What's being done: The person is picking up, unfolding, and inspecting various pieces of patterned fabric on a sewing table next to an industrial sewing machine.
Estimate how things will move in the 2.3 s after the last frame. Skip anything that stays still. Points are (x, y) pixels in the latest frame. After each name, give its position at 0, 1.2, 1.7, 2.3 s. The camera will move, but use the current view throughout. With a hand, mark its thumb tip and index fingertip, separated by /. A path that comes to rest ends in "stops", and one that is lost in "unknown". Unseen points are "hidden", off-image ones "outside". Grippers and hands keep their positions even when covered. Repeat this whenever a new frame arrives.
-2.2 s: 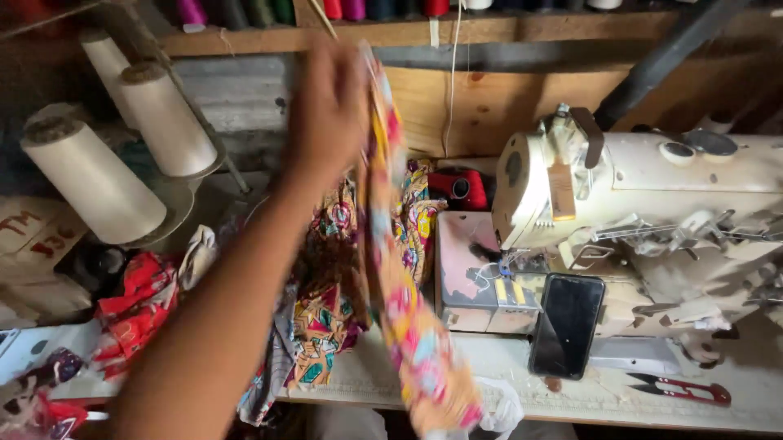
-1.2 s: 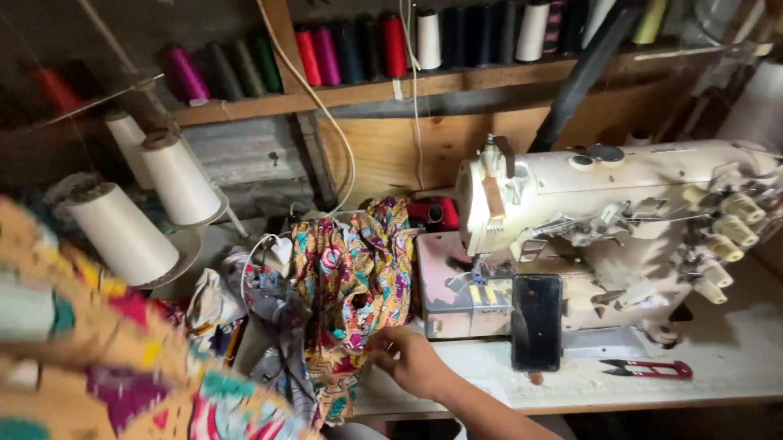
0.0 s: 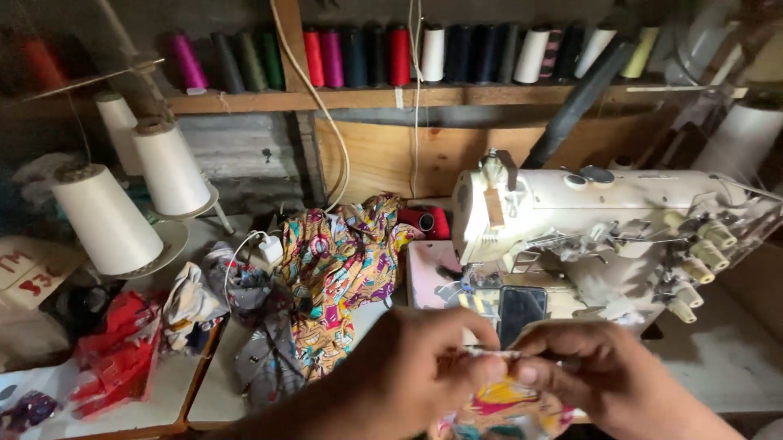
colorful comic-print garment: (495, 409) (407, 351) (439, 352) (434, 345)
left hand: (493, 361)/(483, 353) (429, 257)/(425, 263) (455, 281)/(441, 295) (452, 269)/(451, 258)
right hand: (521, 375)/(515, 392) (457, 385)/(452, 410) (498, 383)/(485, 389) (487, 379)/(475, 389)

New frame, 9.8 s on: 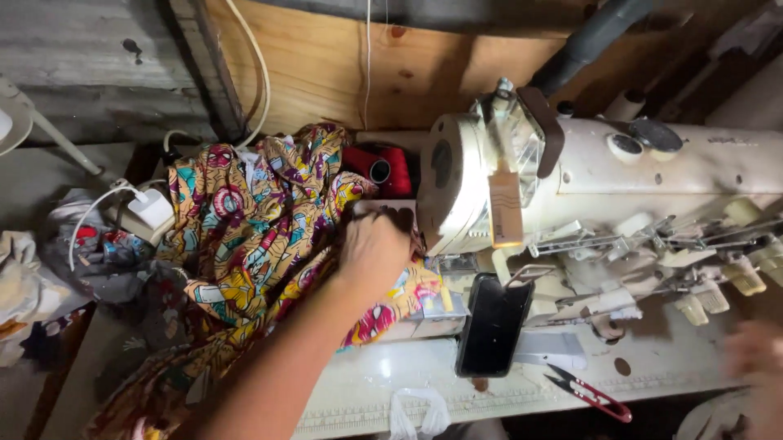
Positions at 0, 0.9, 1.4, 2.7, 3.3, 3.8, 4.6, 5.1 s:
colorful comic-print garment: (263, 348) (228, 371) (227, 366) (247, 379) (233, 389) (236, 390) (231, 397) (240, 401)
red-handled thread snips: (590, 392) (466, 351) (413, 326) (431, 410) (428, 410) (437, 388) (459, 408) (467, 406)
left hand: (397, 234)/(393, 253) (352, 334)/(358, 347) (342, 347)/(335, 365) (407, 409)/(399, 399) (383, 392)/(378, 396) (391, 401)/(389, 407) (432, 433)/(418, 379) (405, 371)/(416, 369)

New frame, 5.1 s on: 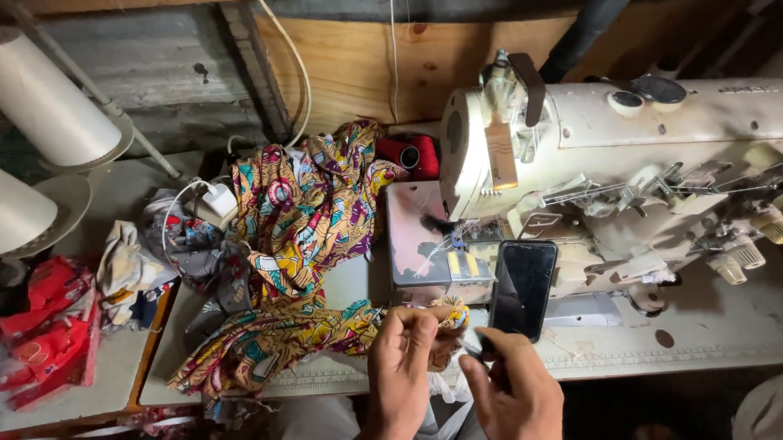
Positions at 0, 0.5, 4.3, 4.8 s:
red-handled thread snips: (487, 352) (578, 349) (652, 350) (652, 350)
left hand: (430, 320)/(441, 322) (382, 319)/(397, 293) unknown
right hand: (468, 357)/(479, 332) (557, 360)/(565, 326) unknown

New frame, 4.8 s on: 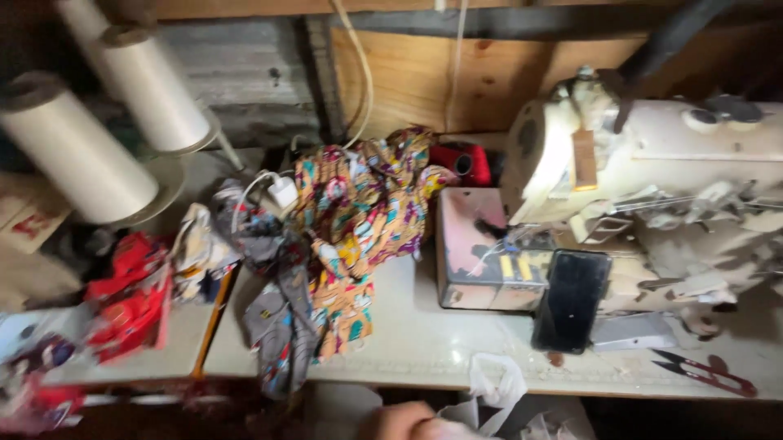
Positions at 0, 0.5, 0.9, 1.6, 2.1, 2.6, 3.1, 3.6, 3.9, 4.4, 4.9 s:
pale inside-out patterned garment: (489, 431) (383, 297) (366, 295) (396, 280) (382, 289) (356, 298) (354, 305) (377, 309) (370, 306) (368, 303) (374, 293)
red-handled thread snips: (706, 373) (706, 373) (706, 373) (711, 362) (552, 344) (689, 335) (680, 337) stops
left hand: (408, 412)/(414, 407) (253, 205)/(240, 211) (466, 324)/(468, 317) (518, 318)/(518, 324) (515, 344)/(553, 320) (453, 431)/(472, 422) (484, 423)/(508, 412) (553, 359)/(520, 339) (487, 343)/(481, 350) (467, 339)/(461, 341) (491, 347)/(497, 337)

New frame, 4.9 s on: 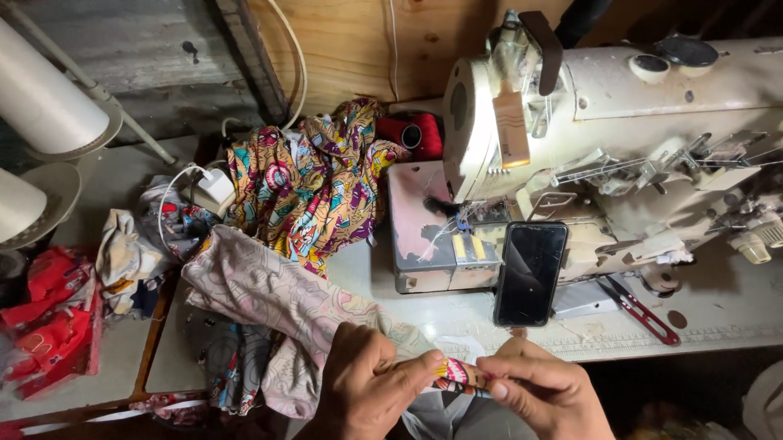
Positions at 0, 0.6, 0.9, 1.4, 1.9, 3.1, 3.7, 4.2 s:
pale inside-out patterned garment: (300, 312) (296, 318) (299, 312) (301, 283) (300, 284) (335, 271) (346, 279) (273, 270)
left hand: (435, 358)/(438, 351) (422, 384)/(398, 376) (412, 374)/(414, 369) (448, 205)/(436, 213) (445, 202)/(440, 193) (425, 220)/(423, 225) (419, 210)/(400, 212) (451, 294)/(436, 283)
right hand: (489, 393)/(477, 364) (473, 390)/(472, 365) (499, 369)/(494, 346) (471, 279)/(459, 305) (470, 288)/(457, 308) (502, 248)/(468, 233) (489, 247)/(465, 235) (443, 315)/(450, 318)

